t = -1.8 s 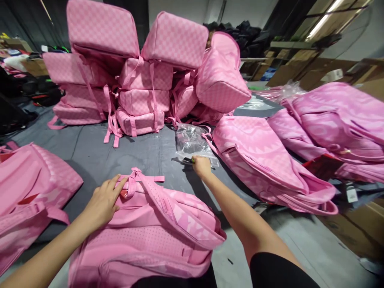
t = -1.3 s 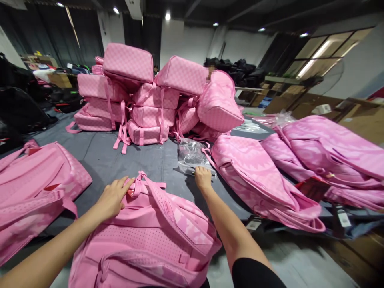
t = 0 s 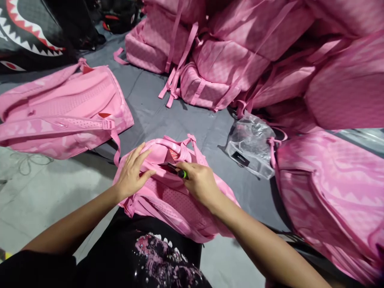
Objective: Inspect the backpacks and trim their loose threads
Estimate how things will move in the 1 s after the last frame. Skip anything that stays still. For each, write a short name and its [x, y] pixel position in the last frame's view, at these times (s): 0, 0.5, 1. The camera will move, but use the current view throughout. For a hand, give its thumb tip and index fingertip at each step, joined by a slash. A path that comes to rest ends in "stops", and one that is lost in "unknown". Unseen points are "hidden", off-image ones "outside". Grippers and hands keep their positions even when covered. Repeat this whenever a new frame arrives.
green marker-shaped tool: [183, 174] [165, 170] [151, 161]
left hand: [153, 169]/[152, 150] [151, 170]/[143, 144] [143, 169]/[138, 142]
right hand: [183, 173]/[173, 168] [165, 170]/[165, 172] [146, 166]/[150, 166]

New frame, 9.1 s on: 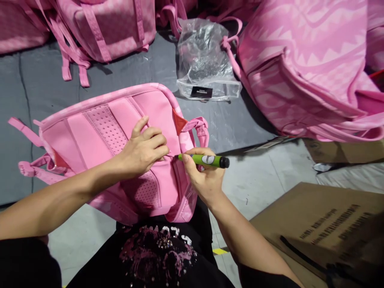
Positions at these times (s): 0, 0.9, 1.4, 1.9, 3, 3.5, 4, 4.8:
pink patterned backpack: [120, 152] [124, 164] [123, 174] [124, 171] [116, 159] [114, 156] [96, 193] [149, 199]
green marker-shaped tool: [204, 160] [173, 165] [170, 160] [168, 156] [209, 166] [208, 167] [212, 261] [147, 191]
left hand: [165, 151]/[163, 155] [162, 154]/[162, 150] [140, 132]/[134, 112] [121, 112]/[108, 95] [166, 153]/[160, 155] [163, 152]/[158, 156] [137, 218]/[115, 225] [122, 161]/[108, 121]
right hand: [182, 155]/[184, 155] [170, 154]/[170, 153] [164, 151]/[169, 148] [164, 148]/[171, 146] [187, 160]/[186, 156] [184, 161]/[182, 160] [187, 225]/[176, 237] [137, 189]/[124, 186]

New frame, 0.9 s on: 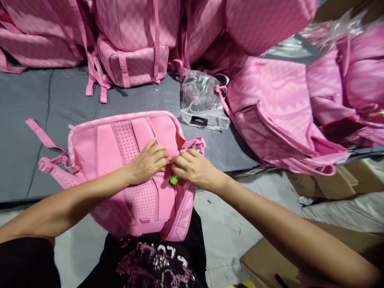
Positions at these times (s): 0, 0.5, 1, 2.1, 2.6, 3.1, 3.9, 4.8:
pink patterned backpack: [132, 172] [132, 180] [131, 178] [129, 166] [128, 163] [130, 185] [152, 207] [155, 195]
green marker-shaped tool: [175, 178] [172, 174] [171, 170] [207, 180] [206, 182] [210, 252] [154, 196] [164, 184]
left hand: [168, 166]/[167, 163] [153, 146]/[151, 130] [139, 128]/[129, 113] [171, 166]/[166, 167] [170, 165]/[165, 168] [160, 206]/[140, 213] [132, 169]/[129, 134] [145, 161]/[152, 136]
right hand: [174, 167]/[173, 167] [169, 165]/[172, 163] [168, 162]/[174, 161] [189, 174]/[188, 171] [186, 174]/[184, 174] [190, 225]/[184, 228] [145, 195]/[136, 190] [154, 188]/[147, 178]

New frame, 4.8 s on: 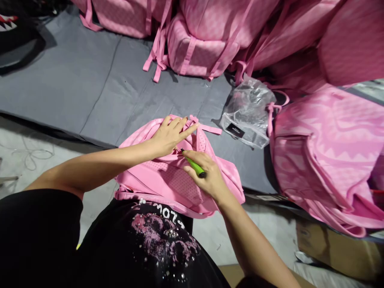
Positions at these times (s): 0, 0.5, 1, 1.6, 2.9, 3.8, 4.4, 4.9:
pink patterned backpack: [177, 172] [175, 167] [179, 165] [180, 167] [175, 165] [178, 167] [184, 168] [189, 167]
green marker-shaped tool: [194, 165] [190, 161] [191, 159] [189, 157] [184, 155] [181, 155] [176, 154] [172, 155]
left hand: [178, 143]/[197, 123] [177, 140]/[197, 121] [177, 140]/[198, 121] [177, 141]/[196, 120] [176, 138]/[198, 121] [164, 147]/[185, 114] [153, 141]/[181, 114] [149, 138]/[172, 111]
right hand: [184, 165]/[180, 155] [184, 158]/[179, 153] [184, 158]/[181, 152] [181, 155]/[177, 151] [175, 154]/[173, 149] [172, 154]/[169, 147] [169, 155]/[167, 147] [165, 155]/[162, 148]

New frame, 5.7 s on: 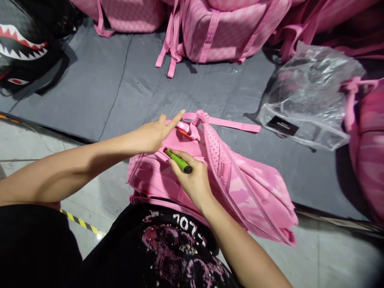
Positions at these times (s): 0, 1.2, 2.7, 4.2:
pink patterned backpack: [207, 180] [208, 177] [202, 175] [182, 185]
green marker-shaped tool: [178, 160] [173, 156] hidden [170, 155]
left hand: [160, 141]/[182, 112] [160, 141]/[181, 112] [162, 143]/[181, 113] [155, 160]/[147, 138]
right hand: [167, 159]/[165, 149] [165, 157]/[163, 149] [292, 134]/[284, 135] [174, 156]/[172, 156]

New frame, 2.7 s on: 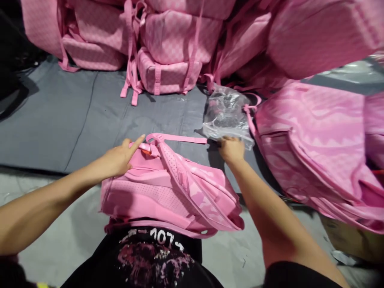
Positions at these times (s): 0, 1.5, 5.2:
pink patterned backpack: [168, 188] [153, 200] hidden
pink patterned backpack: [315, 148] [315, 148] [144, 178]
green marker-shaped tool: hidden [138, 175] [208, 187]
left hand: [130, 164]/[143, 137] [126, 182]/[117, 162] [144, 198]/[147, 186]
right hand: [224, 145]/[220, 145] [141, 175]/[141, 175] [201, 179]/[200, 176]

